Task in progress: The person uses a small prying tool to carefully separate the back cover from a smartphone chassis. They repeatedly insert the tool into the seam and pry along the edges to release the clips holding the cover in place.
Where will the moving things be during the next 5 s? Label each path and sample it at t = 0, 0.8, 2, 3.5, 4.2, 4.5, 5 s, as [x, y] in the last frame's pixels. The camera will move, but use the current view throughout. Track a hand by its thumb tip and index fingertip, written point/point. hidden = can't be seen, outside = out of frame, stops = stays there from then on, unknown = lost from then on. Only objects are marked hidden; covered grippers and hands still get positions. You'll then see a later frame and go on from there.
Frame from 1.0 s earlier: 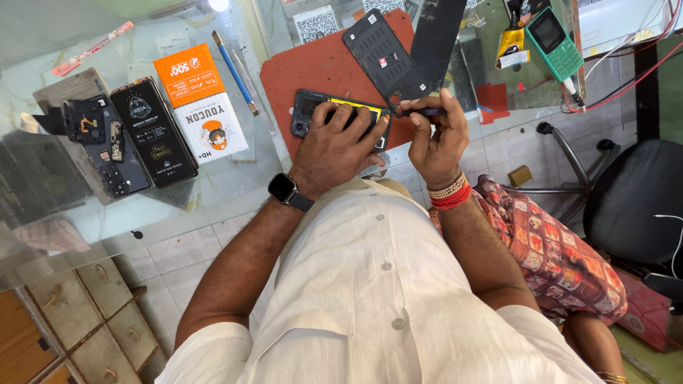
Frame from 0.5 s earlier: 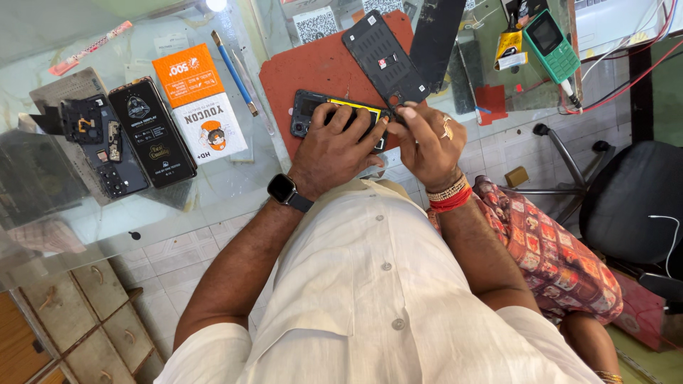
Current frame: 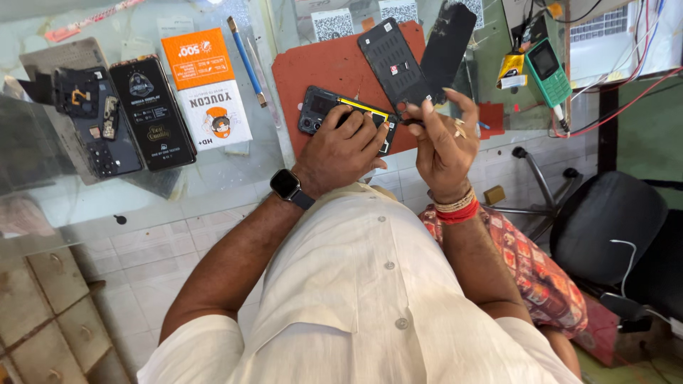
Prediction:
small dark-handled screwdriver: [424, 124] [421, 119] [408, 121] [371, 68] [382, 70] [348, 76] [335, 79]
opened smartphone with yellow-edged battery: [348, 121] [347, 121] [343, 122] [337, 116] [337, 116] stops
left hand: [383, 168]/[385, 125] [371, 182]/[379, 134] [364, 165]/[370, 140] [361, 163]/[366, 145] [362, 165]/[369, 144] [362, 166]/[367, 142] [359, 172]/[364, 147]
right hand: [410, 122]/[425, 96] [413, 121]/[423, 97] [393, 119]/[416, 95] [360, 71]/[390, 38] [368, 74]/[400, 36] [338, 77]/[350, 75] [329, 81]/[339, 76]

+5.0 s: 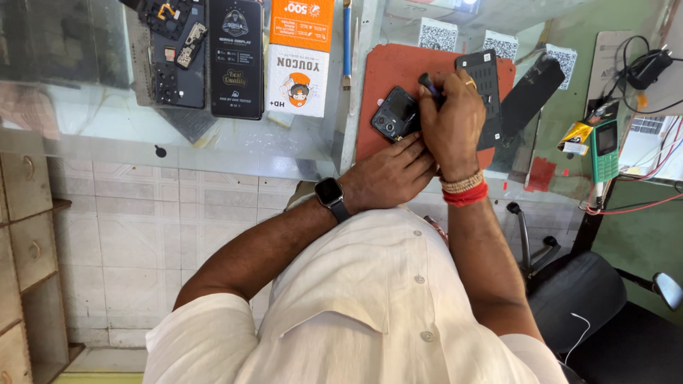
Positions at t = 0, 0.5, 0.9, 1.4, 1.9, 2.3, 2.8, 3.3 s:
small dark-handled screwdriver: [430, 89] [402, 136] [390, 140] [391, 143] [427, 121] [442, 129] [435, 129] [433, 128]
left hand: [419, 185]/[434, 163] [368, 170]/[360, 162] [368, 171]/[358, 162] [368, 168]/[359, 161] [372, 169]/[368, 156] [371, 166]/[373, 155] [377, 167]/[376, 150] [382, 162]/[381, 132]
right hand: [423, 88]/[434, 87] [399, 136]/[394, 127] [391, 141]/[384, 129] [393, 142]/[383, 128] [416, 127]/[416, 116] [426, 131]/[467, 103] [420, 131]/[457, 106] [418, 132]/[454, 105]

